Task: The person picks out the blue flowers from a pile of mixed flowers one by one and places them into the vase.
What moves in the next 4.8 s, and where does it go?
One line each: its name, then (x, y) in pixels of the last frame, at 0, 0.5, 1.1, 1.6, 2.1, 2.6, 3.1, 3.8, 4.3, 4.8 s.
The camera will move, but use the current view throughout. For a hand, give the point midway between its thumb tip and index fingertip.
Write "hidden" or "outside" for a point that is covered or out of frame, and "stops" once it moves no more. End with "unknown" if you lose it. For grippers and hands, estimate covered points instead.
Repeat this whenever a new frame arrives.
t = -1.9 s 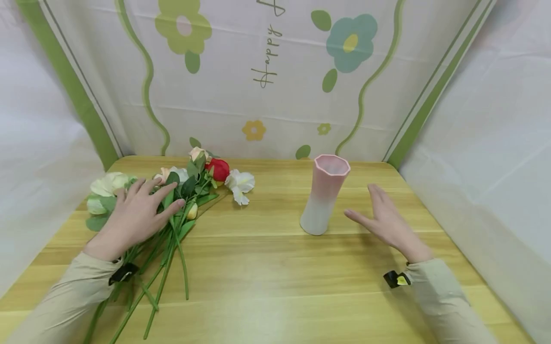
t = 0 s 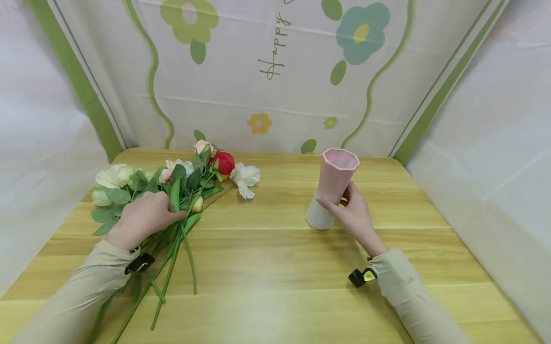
pink tulip: (179, 219) (180, 219) (176, 217) (168, 205) (181, 198) (217, 209) (240, 221) (250, 230) stops
left hand: (172, 220) (175, 225) (172, 225) (163, 214) (180, 207) (215, 221) (234, 228) (247, 235) (227, 229) (181, 210)

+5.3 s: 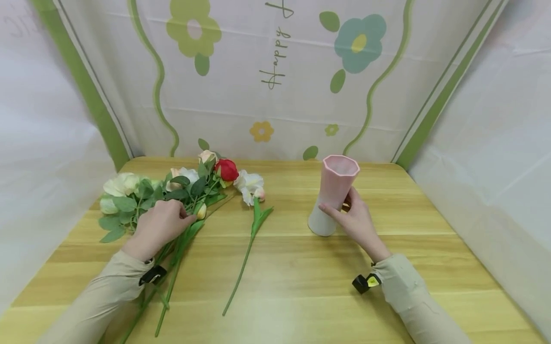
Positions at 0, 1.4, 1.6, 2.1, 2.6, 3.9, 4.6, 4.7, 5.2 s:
small cream rose: (198, 182) (198, 183) (198, 183) (199, 183) (199, 180) (229, 185) (241, 199) (243, 202) (247, 212)
left hand: (184, 222) (183, 221) (183, 221) (182, 220) (183, 217) (215, 224) (222, 238) (223, 241) (225, 249)

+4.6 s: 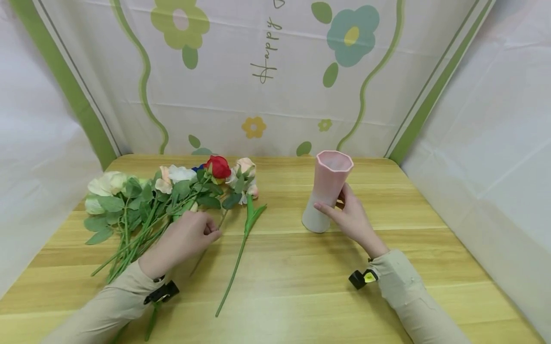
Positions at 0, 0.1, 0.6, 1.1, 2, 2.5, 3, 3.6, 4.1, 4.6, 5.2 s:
small cream rose: (233, 197) (235, 200) (241, 210) stops
left hand: (215, 237) (215, 240) (217, 248) (159, 207) (157, 217) (162, 221) (161, 223) (163, 223) (164, 221) (167, 221) (171, 215)

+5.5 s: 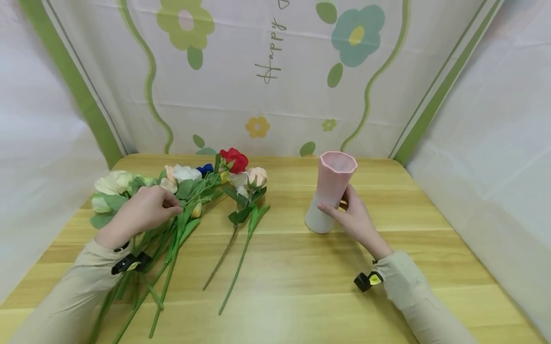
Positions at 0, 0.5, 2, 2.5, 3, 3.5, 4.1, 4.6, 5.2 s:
red rose: (205, 186) (216, 183) (217, 211) (217, 222) (221, 224) (224, 229) stops
left hand: (179, 212) (191, 209) (207, 228) (214, 240) (218, 242) (222, 242) (220, 232) (159, 218) (166, 225)

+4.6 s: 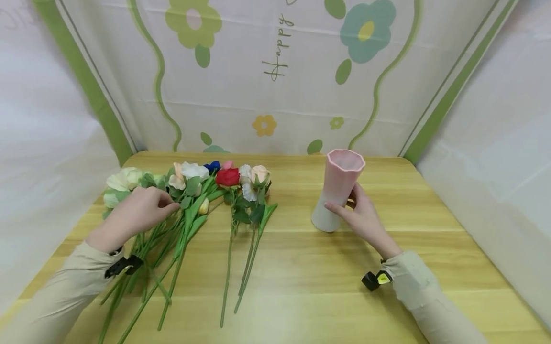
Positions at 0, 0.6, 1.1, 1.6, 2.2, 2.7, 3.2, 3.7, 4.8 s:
large peach rose: (172, 192) (172, 192) (172, 192) (165, 206) (164, 205) (163, 203) (160, 197) (157, 188) (160, 182)
left hand: (167, 214) (174, 221) (157, 224) (152, 226) (151, 225) (145, 222) (138, 218) (134, 211) (134, 205)

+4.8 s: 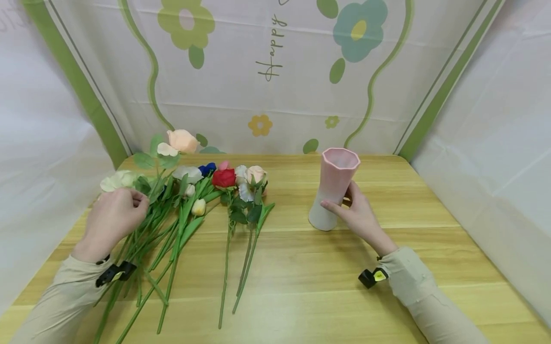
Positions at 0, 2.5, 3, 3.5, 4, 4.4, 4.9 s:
large peach rose: (155, 184) (116, 195) stops
white tulip: (179, 236) (179, 236) (179, 236) (179, 236) (179, 234) (191, 217) (212, 216)
left hand: (129, 207) (119, 214) (166, 227) (174, 239) (170, 237) (180, 224) (203, 223)

